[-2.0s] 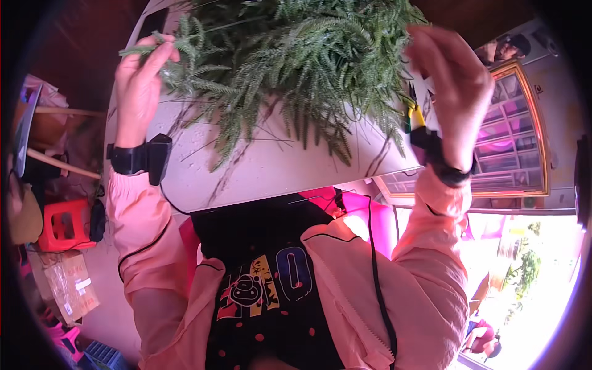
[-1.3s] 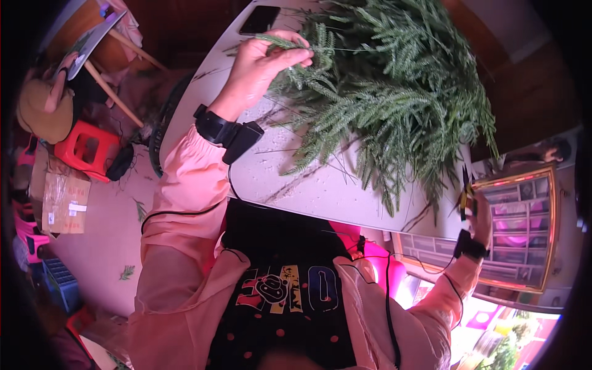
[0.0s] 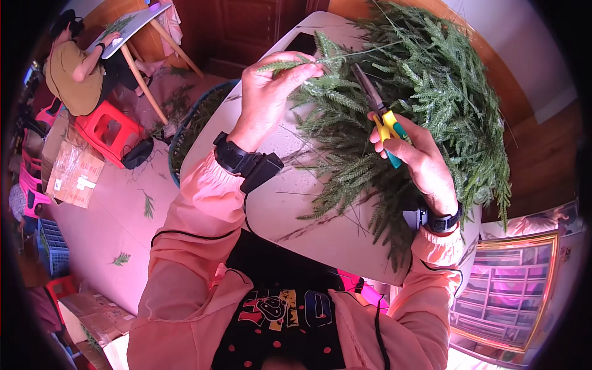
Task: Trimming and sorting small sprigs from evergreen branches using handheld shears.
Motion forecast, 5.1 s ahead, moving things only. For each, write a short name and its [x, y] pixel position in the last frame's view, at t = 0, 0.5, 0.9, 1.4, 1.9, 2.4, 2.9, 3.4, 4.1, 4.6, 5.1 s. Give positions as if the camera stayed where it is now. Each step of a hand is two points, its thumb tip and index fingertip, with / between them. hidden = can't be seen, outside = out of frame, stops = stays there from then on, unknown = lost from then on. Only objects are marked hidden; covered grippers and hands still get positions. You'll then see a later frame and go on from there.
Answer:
yellow and green handled pliers: [382, 116] [381, 115] [370, 118] [361, 119] [372, 113] [361, 119] [360, 120] [375, 107] [399, 104] [408, 117] [443, 203]
green evergreen sprig: [324, 67] [343, 92] [342, 99] [339, 98] [342, 95] [341, 98] [340, 100] [341, 99] [355, 111] [268, 72] hidden
left hand: [311, 71]/[313, 64] [324, 92]/[327, 84] [332, 102]/[337, 97] [332, 104]/[335, 96] [331, 100]/[334, 95] [332, 104]/[334, 98] [334, 105]/[336, 99] [332, 95]/[332, 94] [332, 106]/[337, 106] [234, 67]/[249, 66] [181, 139]/[180, 136]
right hand: [387, 141]/[372, 117] [385, 145]/[369, 121] [373, 146]/[359, 138] [359, 150]/[349, 135] [370, 140]/[357, 118] [359, 148]/[348, 138] [357, 147]/[349, 139] [367, 140]/[359, 108] [398, 134]/[376, 97] [410, 143]/[388, 103] [436, 232]/[424, 189]

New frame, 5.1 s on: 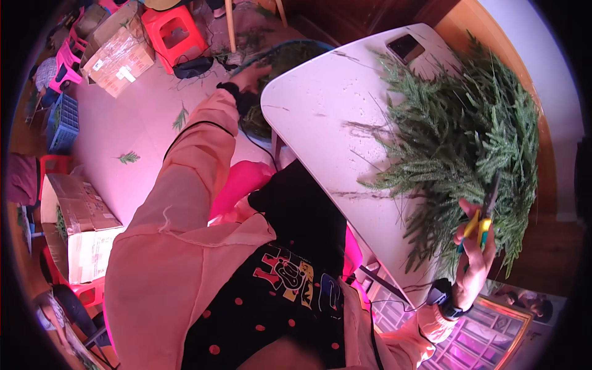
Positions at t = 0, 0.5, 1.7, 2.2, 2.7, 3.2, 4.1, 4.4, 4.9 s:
yellow and green handled pliers: [484, 219] [459, 329] [458, 289] stops
green evergreen sprig: hidden hidden hidden [516, 266] [518, 184] [454, 112] [449, 80] [452, 80] [463, 91]
left hand: [260, 67]/[259, 64] [229, 25]/[243, 27] [413, 47]/[433, 74] [416, 55]/[435, 84] [426, 69]/[439, 98] [443, 102]/[444, 113] [445, 84]/[444, 85] [447, 86]/[447, 87] [438, 98]/[434, 95]
right hand: [469, 240]/[469, 206] [445, 335]/[458, 327] [509, 260]/[516, 259] [510, 309]/[513, 309] [524, 217]/[531, 210] [494, 115]/[491, 96] [440, 123]/[443, 112] [439, 128]/[442, 117] [432, 123]/[432, 115]

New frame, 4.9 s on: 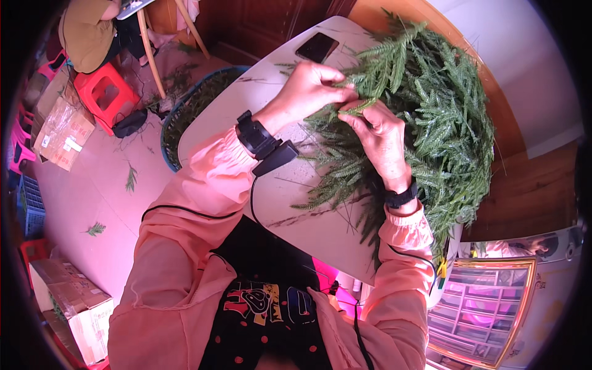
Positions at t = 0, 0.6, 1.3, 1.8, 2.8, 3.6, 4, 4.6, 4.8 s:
green evergreen sprig: [377, 74] [322, 88] [350, 111] [356, 114] [341, 117] [344, 121] [343, 122] [329, 125] [326, 126]
left hand: [350, 92]/[346, 90] [310, 31]/[330, 38] [342, 93]/[347, 89] [349, 115]/[349, 111] [345, 99]/[348, 95] [331, 103]/[356, 100] [334, 106]/[350, 101] [338, 106]/[330, 118] [338, 108]/[331, 118]
right hand: [351, 121]/[348, 113] [328, 140]/[328, 134] [365, 114]/[363, 108] [362, 111]/[360, 107] [355, 108]/[353, 102] [363, 109]/[351, 93] [359, 116]/[357, 113] [340, 128]/[345, 126] [343, 124]/[349, 120]

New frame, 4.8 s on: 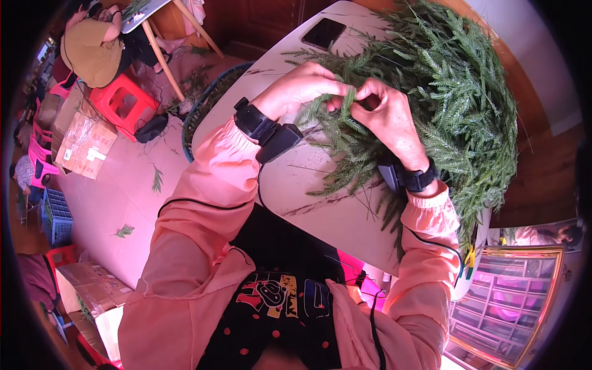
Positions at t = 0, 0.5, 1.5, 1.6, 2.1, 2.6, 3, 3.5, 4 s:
green evergreen sprig: [338, 109] [341, 105] [357, 108] [356, 107] [352, 111] [345, 117] [358, 89] [364, 78] [358, 83]
left hand: [348, 89]/[342, 100] [345, 81]/[341, 92] [348, 90]/[366, 86] [344, 90]/[363, 85] [342, 88]/[353, 85] [348, 91]/[337, 102] [351, 69]/[349, 80] [347, 70]/[354, 60] [347, 86]/[367, 56]
right hand: [355, 106]/[361, 101] [361, 95]/[359, 85] [378, 97]/[366, 92] [375, 95]/[364, 91] [367, 97]/[358, 93] [356, 106]/[354, 104] [380, 76]/[378, 64] [389, 73]/[393, 64] [375, 81]/[377, 74]

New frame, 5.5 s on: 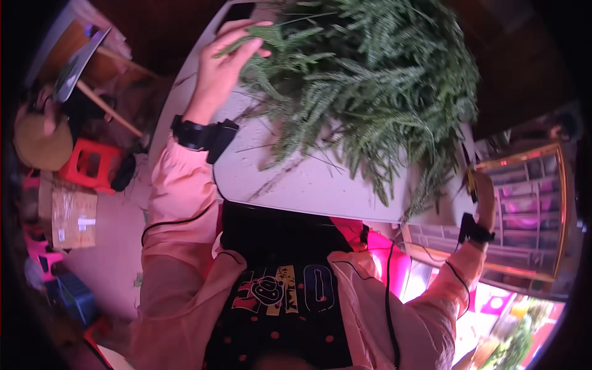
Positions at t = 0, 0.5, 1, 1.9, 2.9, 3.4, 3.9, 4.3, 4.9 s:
yellow and green handled pliers: [471, 176] [439, 98] [314, 52] [317, 63] [303, 63] [301, 63] [312, 39] [321, 38] [331, 43]
green evergreen sprig: [278, 48] [257, 37] [246, 28] [253, 38] [272, 63] [269, 65] [266, 51] [282, 59] [283, 77]
left hand: [257, 39]/[267, 30] [239, 38]/[250, 24] [231, 36]/[238, 20] [233, 40]/[243, 23] [264, 66]/[276, 51] [266, 65]/[278, 53] [255, 48]/[263, 35] [262, 52]/[276, 48] [278, 53]/[281, 62]
right hand: [464, 183]/[467, 170] [452, 123]/[406, 90] [325, 65]/[296, 60] [335, 74]/[302, 69] [312, 77]/[293, 76] [307, 81]/[289, 77] [324, 60]/[294, 46] [336, 53]/[309, 38] [348, 52]/[328, 43]

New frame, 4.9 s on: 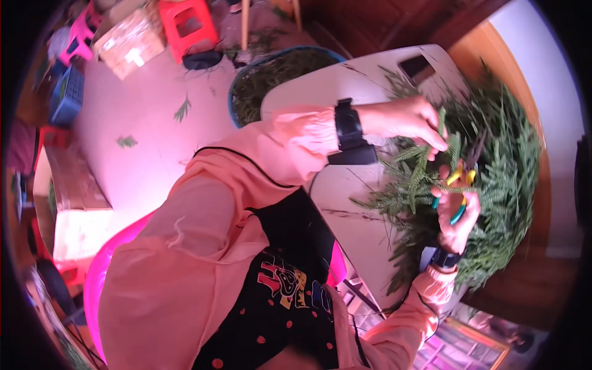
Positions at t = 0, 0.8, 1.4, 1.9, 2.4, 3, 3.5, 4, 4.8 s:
yellow and green handled pliers: [465, 172] [492, 279] [452, 326] [438, 309] [437, 315] stops
green evergreen sprig: [428, 162] [304, 54] hidden hidden hidden hidden hidden hidden hidden
green evergreen sprig: hidden [421, 300] [421, 300] [421, 300] [407, 304] [501, 280] [514, 136] [444, 125] [440, 137]
left hand: [443, 148]/[436, 152] [300, 52]/[296, 54] [333, 21]/[345, 20] [431, 72]/[448, 96] [414, 67]/[438, 101] [419, 78]/[438, 106] [437, 103]/[451, 119] [429, 130]/[436, 132] [443, 129]/[426, 143]
right hand: [466, 186]/[459, 165] [487, 292]/[490, 266] [447, 331]/[455, 323] [434, 308]/[441, 307] [405, 305]/[412, 297] [508, 278]/[511, 267] [542, 131]/[533, 115] [458, 119]/[450, 109] [444, 133]/[443, 125]

